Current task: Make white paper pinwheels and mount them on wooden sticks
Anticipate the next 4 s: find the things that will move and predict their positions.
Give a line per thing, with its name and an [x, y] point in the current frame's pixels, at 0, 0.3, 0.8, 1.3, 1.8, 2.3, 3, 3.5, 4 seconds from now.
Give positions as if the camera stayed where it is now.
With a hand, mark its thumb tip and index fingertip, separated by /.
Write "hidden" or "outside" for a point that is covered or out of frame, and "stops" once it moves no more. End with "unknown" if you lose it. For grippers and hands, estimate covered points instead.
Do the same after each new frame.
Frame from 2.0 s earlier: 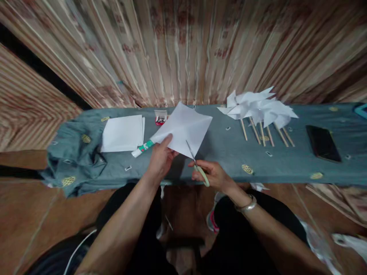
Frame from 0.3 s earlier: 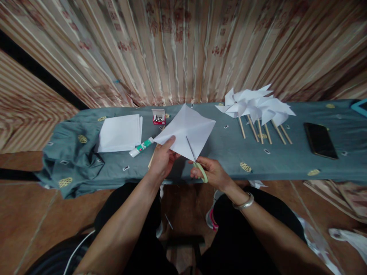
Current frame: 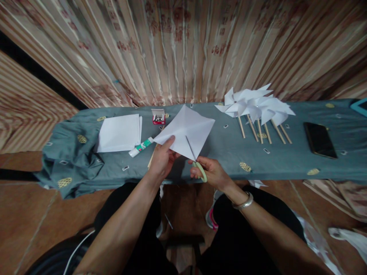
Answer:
creased white paper square: [186, 131] [185, 130] [185, 131] [186, 130] [186, 131] [186, 131] [182, 137] [198, 152] [199, 133]
scissors with light green handles: [196, 160] [196, 160] [196, 160] [196, 160] [195, 159] [196, 160] [232, 150] [224, 144] [218, 135]
left hand: [176, 136]/[176, 136] [177, 137]/[178, 136] [177, 136]/[177, 136] [177, 137]/[178, 135] [178, 137]/[178, 136] [178, 137]/[178, 135] [171, 137]/[170, 134] [190, 147]/[188, 148] [201, 144]/[197, 141]
right hand: [188, 173]/[188, 166] [188, 173]/[188, 167] [187, 172]/[188, 166] [188, 172]/[188, 167] [187, 171]/[189, 167] [187, 172]/[188, 168] [222, 161]/[219, 153] [212, 155]/[216, 145] [209, 137]/[212, 131]

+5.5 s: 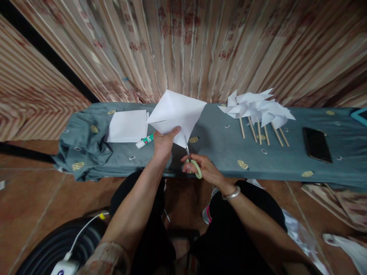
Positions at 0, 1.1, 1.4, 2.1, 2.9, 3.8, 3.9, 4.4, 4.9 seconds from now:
creased white paper square: [177, 116] [178, 117] [177, 116] [176, 116] [177, 116] [179, 117] [179, 117] [181, 118] [183, 120]
left hand: [181, 127]/[173, 121] [183, 128]/[176, 124] [182, 128]/[175, 124] [181, 127]/[174, 124] [181, 128]/[175, 125] [182, 129]/[176, 125] [182, 129]/[176, 125] [183, 131]/[178, 126] [184, 132]/[179, 128]

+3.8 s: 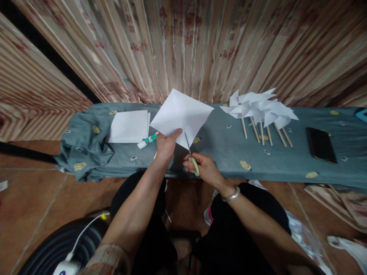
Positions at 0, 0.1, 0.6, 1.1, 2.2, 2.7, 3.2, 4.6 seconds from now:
creased white paper square: [181, 117] [181, 117] [183, 119] [185, 121] [188, 123] [188, 123] [188, 123] [178, 118]
left hand: [183, 129]/[178, 125] [183, 130]/[178, 125] [185, 131]/[180, 127] [185, 132]/[181, 128] [188, 135]/[183, 131] [187, 136]/[183, 132] [187, 136]/[183, 132] [180, 130]/[174, 123]

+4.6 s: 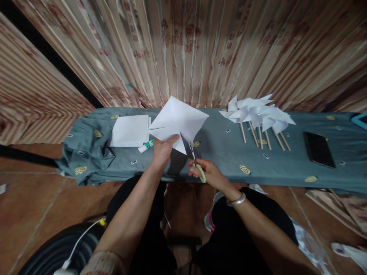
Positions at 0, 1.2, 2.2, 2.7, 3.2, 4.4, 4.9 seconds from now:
creased white paper square: [178, 123] [206, 133] [176, 124] [181, 127] stops
scissors with light green handles: [195, 161] [232, 136] [199, 163] stops
left hand: [180, 134]/[174, 127] [190, 139]/[191, 140] [182, 135]/[175, 127] [186, 138]/[181, 133] [187, 138]/[181, 136] [185, 138]/[178, 130] [184, 137]/[179, 139]
right hand: [188, 169]/[188, 169] [217, 139]/[219, 139] [195, 172]/[194, 173] [193, 172]/[192, 173] [193, 172]/[192, 173] [191, 172]/[193, 173] [190, 173]/[191, 172]

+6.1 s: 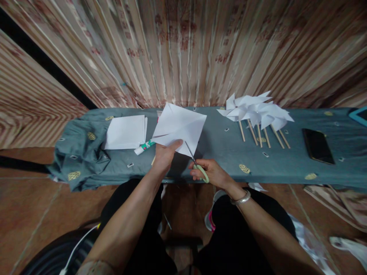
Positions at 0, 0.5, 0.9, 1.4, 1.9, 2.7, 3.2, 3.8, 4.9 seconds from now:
creased white paper square: [180, 129] [182, 132] [185, 133] [187, 134] [186, 134] [188, 138] [187, 137] [187, 136] [182, 137]
scissors with light green handles: [195, 162] [195, 162] [197, 161] [197, 161] [197, 161] [197, 160] [197, 160] [197, 160] [221, 160]
left hand: [184, 140]/[178, 134] [185, 141]/[179, 137] [188, 143]/[181, 134] [189, 144]/[183, 136] [189, 144]/[182, 135] [190, 146]/[183, 138] [191, 146]/[184, 137] [190, 145]/[183, 135] [183, 142]/[177, 134]
right hand: [187, 174]/[189, 172] [188, 172]/[190, 171] [188, 172]/[190, 170] [189, 170]/[191, 170] [188, 171]/[190, 171] [188, 170]/[192, 171] [188, 169]/[193, 171] [187, 168]/[193, 172] [214, 171]/[214, 170]

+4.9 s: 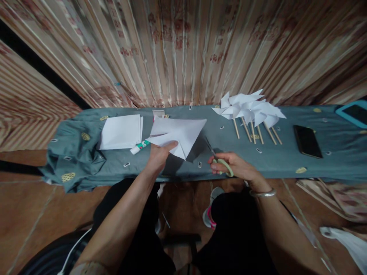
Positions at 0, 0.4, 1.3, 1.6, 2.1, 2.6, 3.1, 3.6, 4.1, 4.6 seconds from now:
creased white paper square: [178, 135] [193, 144] [199, 135] [193, 124] [174, 126] [157, 103] [173, 112] [175, 114] stops
scissors with light green handles: [216, 157] [234, 133] [232, 128] [229, 121] [204, 127] [186, 149] [188, 155] stops
left hand: [178, 141]/[173, 133] [192, 153]/[186, 145] [179, 139]/[184, 137] [178, 137]/[185, 136] [179, 139]/[173, 133] [163, 116]/[159, 120] [176, 125]/[172, 122] [178, 127]/[171, 119] [178, 128]/[174, 124] [177, 127]/[173, 123]
right hand: [209, 168]/[209, 167] [215, 144]/[223, 132] [214, 137]/[220, 132] [209, 128]/[215, 124] [186, 135]/[191, 132] [176, 156]/[177, 153] [181, 161]/[179, 162] [181, 159]/[180, 159] [181, 158]/[180, 160] [180, 162]/[180, 160]

